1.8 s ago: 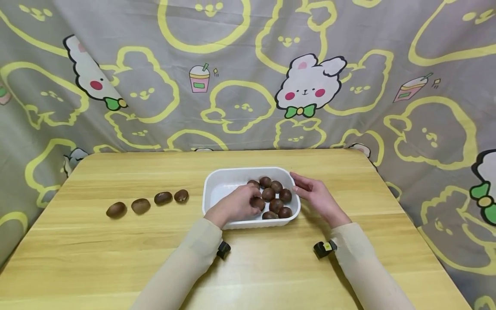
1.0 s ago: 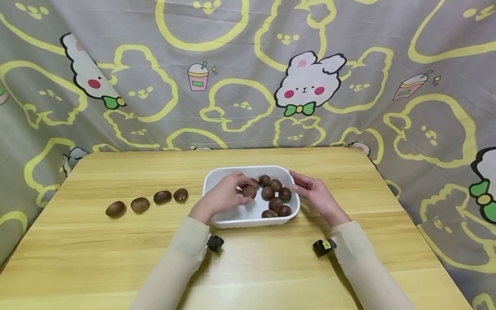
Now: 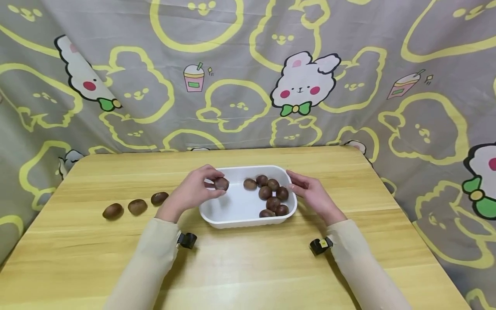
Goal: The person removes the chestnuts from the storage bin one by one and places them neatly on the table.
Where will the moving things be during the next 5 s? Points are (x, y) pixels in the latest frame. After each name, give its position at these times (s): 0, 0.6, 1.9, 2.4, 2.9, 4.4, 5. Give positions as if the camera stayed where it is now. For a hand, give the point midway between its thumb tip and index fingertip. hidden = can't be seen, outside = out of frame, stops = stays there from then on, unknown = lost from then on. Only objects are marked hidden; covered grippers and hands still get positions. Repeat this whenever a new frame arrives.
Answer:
brown chestnut: (222, 183) (202, 180) (143, 193) (108, 196) (88, 206) (93, 220) (91, 220)
left hand: (224, 187) (204, 182) (144, 192) (109, 196) (89, 206) (82, 208) (128, 180)

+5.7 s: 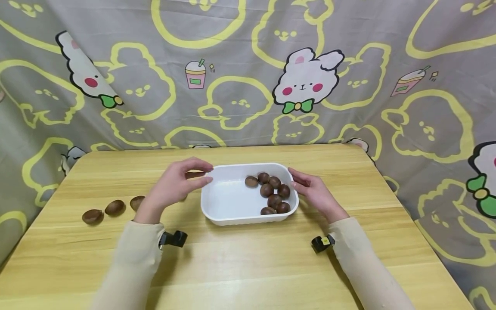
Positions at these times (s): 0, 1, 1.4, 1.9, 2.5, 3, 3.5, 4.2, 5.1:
brown chestnut: (268, 211) (268, 211) (268, 211) (269, 210) (268, 211) (267, 209) (263, 205) (247, 192) (223, 187)
left hand: (212, 175) (267, 204) (270, 211) (270, 213) (269, 216) (269, 215) (265, 211) (250, 195) (224, 189)

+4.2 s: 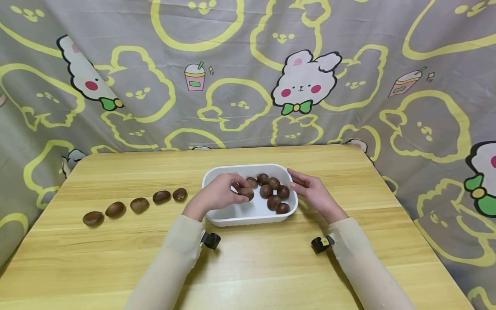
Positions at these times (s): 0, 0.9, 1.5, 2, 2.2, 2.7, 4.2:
brown chestnut: (246, 193) (222, 188) (198, 186) (184, 196) (182, 200) (179, 209) (178, 212)
left hand: (249, 196) (224, 190) (199, 187) (184, 195) (181, 200) (179, 210) (175, 205)

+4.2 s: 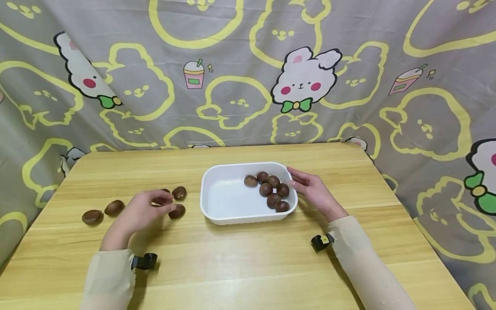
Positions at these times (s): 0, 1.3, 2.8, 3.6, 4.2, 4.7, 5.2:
brown chestnut: (282, 207) (282, 207) (281, 208) (278, 209) (277, 209) (274, 209) (266, 198)
left hand: (174, 204) (248, 193) (284, 210) (279, 210) (278, 212) (275, 213) (273, 202)

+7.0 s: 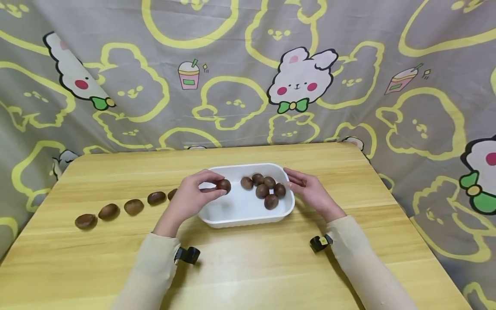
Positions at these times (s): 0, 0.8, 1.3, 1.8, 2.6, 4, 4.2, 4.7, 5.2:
brown chestnut: (223, 186) (189, 189) (159, 200) (153, 212) (153, 218) (147, 218) stops
left hand: (225, 188) (188, 189) (158, 199) (151, 211) (152, 216) (139, 213) (146, 203) (176, 188) (209, 184)

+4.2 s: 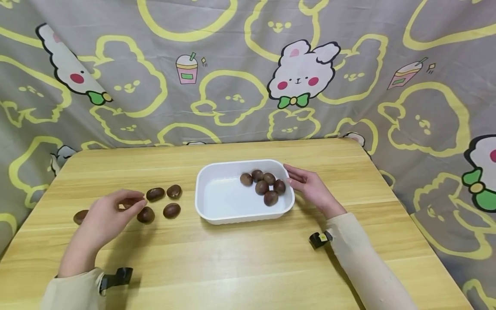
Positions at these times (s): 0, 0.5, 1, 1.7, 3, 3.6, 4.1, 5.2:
brown chestnut: (270, 198) (270, 198) (270, 198) (270, 198) (274, 202) (273, 200) (267, 199) (244, 187)
left hand: (144, 200) (174, 185) (208, 182) (260, 186) (273, 206) (274, 203) (270, 201) (248, 190)

